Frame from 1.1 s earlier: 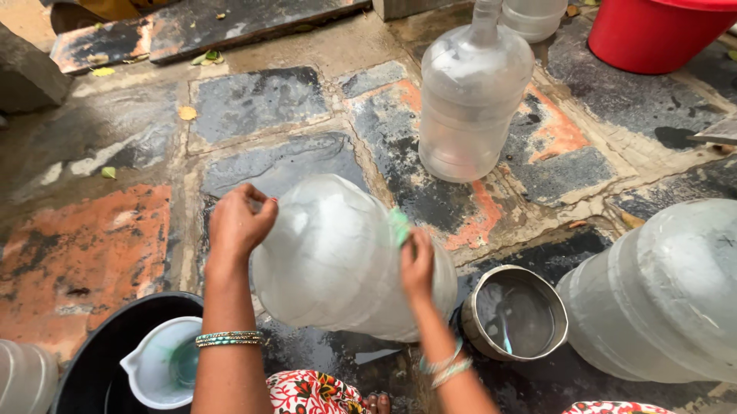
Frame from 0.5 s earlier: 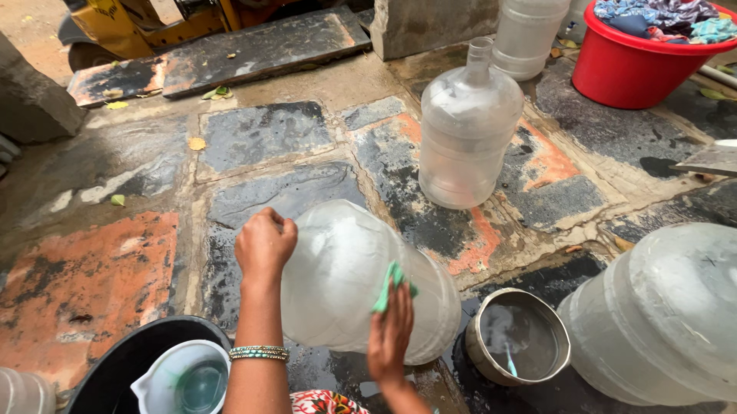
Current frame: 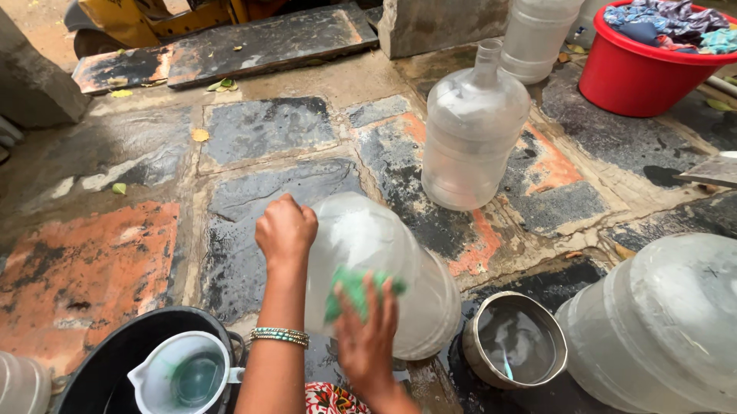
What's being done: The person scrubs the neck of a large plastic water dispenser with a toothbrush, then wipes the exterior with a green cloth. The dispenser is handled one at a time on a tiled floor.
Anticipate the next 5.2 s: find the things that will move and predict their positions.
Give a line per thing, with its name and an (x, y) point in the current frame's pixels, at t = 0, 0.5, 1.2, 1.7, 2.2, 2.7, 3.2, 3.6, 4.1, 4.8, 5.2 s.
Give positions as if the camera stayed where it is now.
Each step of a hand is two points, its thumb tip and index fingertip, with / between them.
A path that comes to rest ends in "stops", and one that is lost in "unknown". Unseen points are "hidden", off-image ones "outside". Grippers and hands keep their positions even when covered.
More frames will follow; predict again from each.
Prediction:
large translucent plastic water jug: (375, 276) (381, 273) (392, 268) (383, 265) (382, 262) (384, 262) (365, 268) (365, 268) (356, 276) (347, 280) (351, 270)
green cloth: (359, 292) (376, 210) (368, 224) (389, 271) (402, 299) (391, 306) (414, 220) (396, 305) (433, 273) (438, 291) (411, 286)
left hand: (304, 205)/(293, 208) (336, 203)/(319, 205) (336, 199)/(321, 200) (339, 202)/(324, 201) (329, 191)/(316, 193) (327, 190)/(314, 191) (319, 203)/(309, 202) (309, 206)/(300, 206) (294, 222)/(288, 220) (273, 227)/(266, 226) (277, 222)/(266, 221)
right hand: (344, 306)/(342, 275) (361, 225)/(354, 205) (341, 248)/(352, 214) (344, 300)/(361, 251) (352, 308)/(399, 258) (333, 331)/(383, 272) (431, 205)/(412, 193) (380, 320)/(410, 267) (445, 268)/(432, 251) (439, 282)/(437, 266) (397, 302)/(411, 262)

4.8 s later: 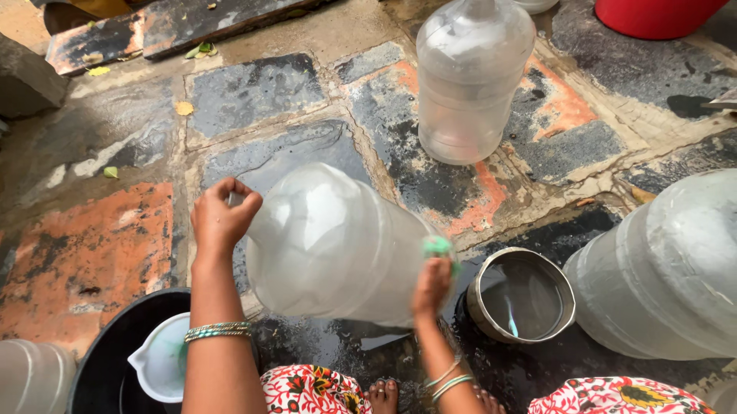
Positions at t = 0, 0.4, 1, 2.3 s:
green cloth: (439, 250) (407, 248) (460, 260) (391, 262)
left hand: (258, 197)/(250, 196) (262, 191)/(250, 191) (247, 199)/(223, 204) (270, 201)/(241, 177)
right hand: (438, 241)/(437, 223) (393, 266)/(407, 222) (478, 243)/(456, 243) (368, 277)/(398, 223)

